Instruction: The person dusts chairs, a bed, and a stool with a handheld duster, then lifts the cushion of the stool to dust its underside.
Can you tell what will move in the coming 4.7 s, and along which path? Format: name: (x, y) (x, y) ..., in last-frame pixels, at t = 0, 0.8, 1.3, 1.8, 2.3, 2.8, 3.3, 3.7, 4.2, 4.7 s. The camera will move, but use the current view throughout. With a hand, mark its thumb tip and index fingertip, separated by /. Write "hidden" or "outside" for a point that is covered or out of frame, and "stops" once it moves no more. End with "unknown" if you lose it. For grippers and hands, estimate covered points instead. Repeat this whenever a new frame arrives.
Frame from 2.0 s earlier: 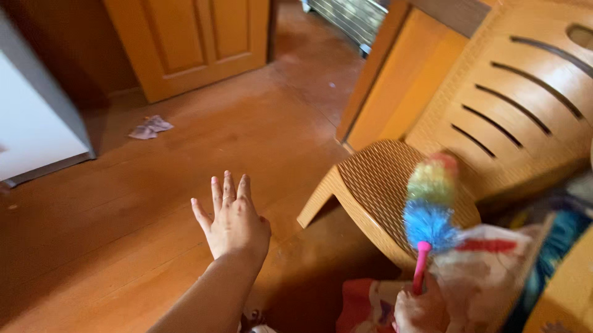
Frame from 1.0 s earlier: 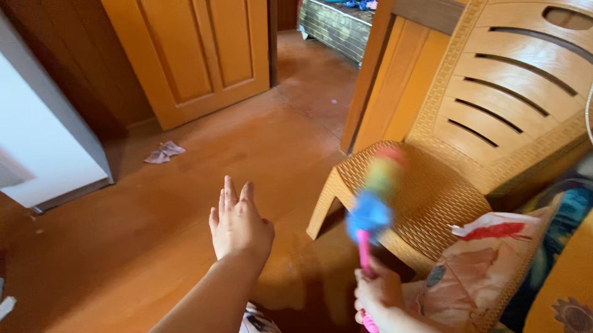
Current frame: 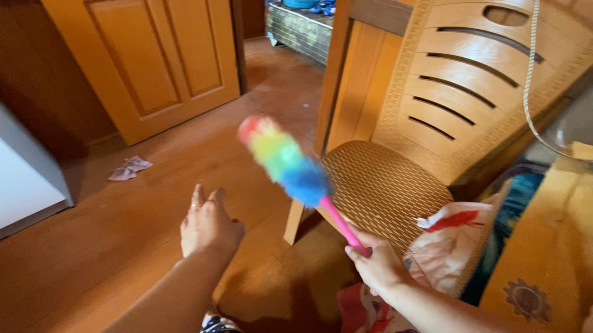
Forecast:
rainbow duster with pink handle: (305, 182) (380, 156) (323, 181) (313, 191) (401, 209) (406, 174) (312, 178) (407, 229) (330, 175) (322, 201)
left hand: (236, 224)/(220, 189) (251, 196)/(246, 162) (247, 201)/(249, 167) (236, 208)/(237, 173) (226, 218)/(224, 184) (218, 222)/(215, 189) (220, 229)/(217, 198) (218, 235)/(212, 204) (214, 231)/(209, 201) (213, 232)/(208, 202)
right hand: (349, 249)/(350, 222) (391, 216)/(393, 203) (393, 230)/(382, 205) (364, 241)/(353, 214) (397, 254)/(396, 240) (406, 230)/(408, 223) (341, 239)/(346, 229) (388, 263)/(383, 273) (359, 247)/(360, 265) (350, 267)/(352, 275)

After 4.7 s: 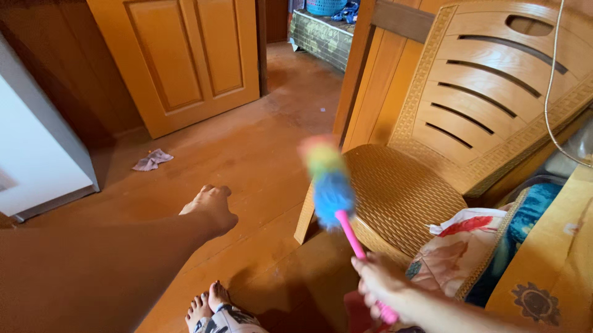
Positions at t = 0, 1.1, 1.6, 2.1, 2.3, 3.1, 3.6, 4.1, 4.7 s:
rainbow duster with pink handle: (335, 198) (414, 194) (298, 174) (400, 222) (307, 191) (302, 195) (448, 224) (342, 163) (340, 181)
left hand: (229, 219)/(227, 191) (226, 225)/(224, 197) (222, 227)/(222, 201) (229, 233)/(228, 206) (224, 235)/(221, 208) (219, 236)/(216, 210) (219, 232)/(216, 205) (220, 230)/(215, 204) (242, 230)/(241, 200)
right hand: (358, 264)/(359, 272) (388, 246)/(393, 242) (351, 244)/(345, 209) (366, 274)/(370, 247) (339, 256)/(339, 227) (337, 255)/(337, 228) (392, 260)/(405, 243) (362, 234)/(370, 213) (370, 249)/(371, 219)

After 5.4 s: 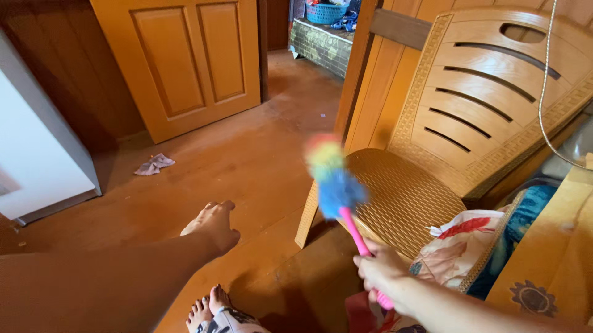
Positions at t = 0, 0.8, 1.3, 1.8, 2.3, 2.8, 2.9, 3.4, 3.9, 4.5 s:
rainbow duster with pink handle: (339, 193) (324, 187) (419, 244) (376, 180) (352, 191) (434, 238) (389, 217) (444, 229) (455, 116) (494, 93)
left hand: (233, 233)/(230, 204) (221, 238)/(220, 209) (225, 238)/(224, 209) (227, 239)/(226, 210) (230, 235)/(229, 207) (257, 223)/(256, 197) (262, 222)/(261, 197) (265, 224)/(264, 199) (271, 222)/(270, 197) (272, 222)/(271, 197)
right hand: (359, 265)/(356, 250) (355, 258)/(353, 261) (393, 278)/(389, 285) (389, 251)/(394, 238) (376, 260)/(369, 241) (404, 268)/(410, 243) (396, 267)/(396, 243) (409, 250)/(405, 241) (456, 189)/(461, 171) (480, 172)/(490, 147)

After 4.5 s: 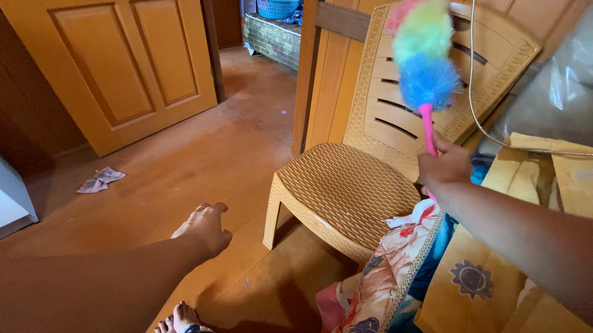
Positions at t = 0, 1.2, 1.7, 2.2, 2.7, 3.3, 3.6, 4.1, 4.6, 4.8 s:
rainbow duster with pink handle: (427, 83) (359, 223) (389, 214) (303, 172) (295, 214) (356, 226) (284, 167) (312, 215) (390, 198) (327, 226)
left hand: (223, 234)/(222, 207) (204, 244)/(200, 217) (191, 255)/(187, 226) (188, 256)/(183, 225) (175, 259)/(167, 225) (185, 262)/(180, 227) (188, 257)/(182, 224) (188, 266)/(182, 232) (184, 273)/(178, 238) (186, 271)/(181, 235)
right hand: (422, 160)/(429, 135) (339, 267)/(342, 259) (353, 262)/(360, 260) (320, 255)/(332, 265) (316, 269)/(314, 271) (344, 266)/(346, 261) (320, 236)/(321, 213) (327, 266)/(327, 254) (360, 245)/(367, 237) (329, 275)/(333, 264)

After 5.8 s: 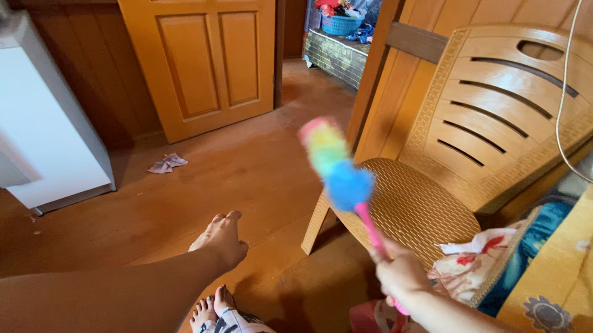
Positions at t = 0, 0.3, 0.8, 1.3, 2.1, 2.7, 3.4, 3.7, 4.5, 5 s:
rainbow duster with pink handle: (348, 185) (436, 250) (381, 178) (343, 201) (314, 200) (386, 237) (430, 249) (330, 185) (358, 184) (359, 216)
left hand: (239, 246)/(236, 214) (233, 248)/(230, 215) (230, 249)/(227, 216) (234, 251)/(231, 219) (236, 252)/(231, 219) (236, 254)/(233, 222) (233, 255)/(228, 223) (229, 254)/(225, 222) (231, 252)/(226, 219) (244, 252)/(242, 221)
right hand: (373, 252)/(379, 231) (403, 271)/(406, 265) (381, 245)/(389, 221) (358, 265)/(359, 240) (346, 268)/(349, 240) (371, 277)/(379, 259) (399, 277)/(408, 282) (361, 251)/(364, 232) (373, 258)/(379, 238) (368, 279)/(374, 255)

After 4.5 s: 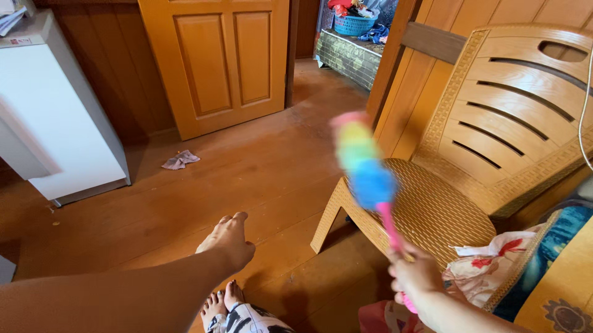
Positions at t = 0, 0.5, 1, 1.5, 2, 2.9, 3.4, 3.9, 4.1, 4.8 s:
rainbow duster with pink handle: (372, 184) (373, 217) (474, 248) (355, 191) (369, 215) (345, 187) (389, 238) (463, 222) (390, 237) (393, 239)
left hand: (247, 247)/(241, 215) (259, 248)/(257, 216) (259, 248)/(256, 216) (256, 246)/(254, 215) (255, 250)/(252, 217) (231, 250)/(228, 218) (201, 264)/(199, 232) (206, 244)/(204, 213) (224, 243)/(224, 212) (246, 240)/(248, 209)
right hand: (387, 258)/(393, 238) (381, 280)/(386, 256) (417, 270)/(435, 254) (385, 271)/(392, 238) (385, 282)/(388, 254) (376, 262)/(382, 232) (376, 281)/(388, 262) (394, 261)/(404, 243) (374, 277)/(381, 256) (390, 288)/(398, 265)

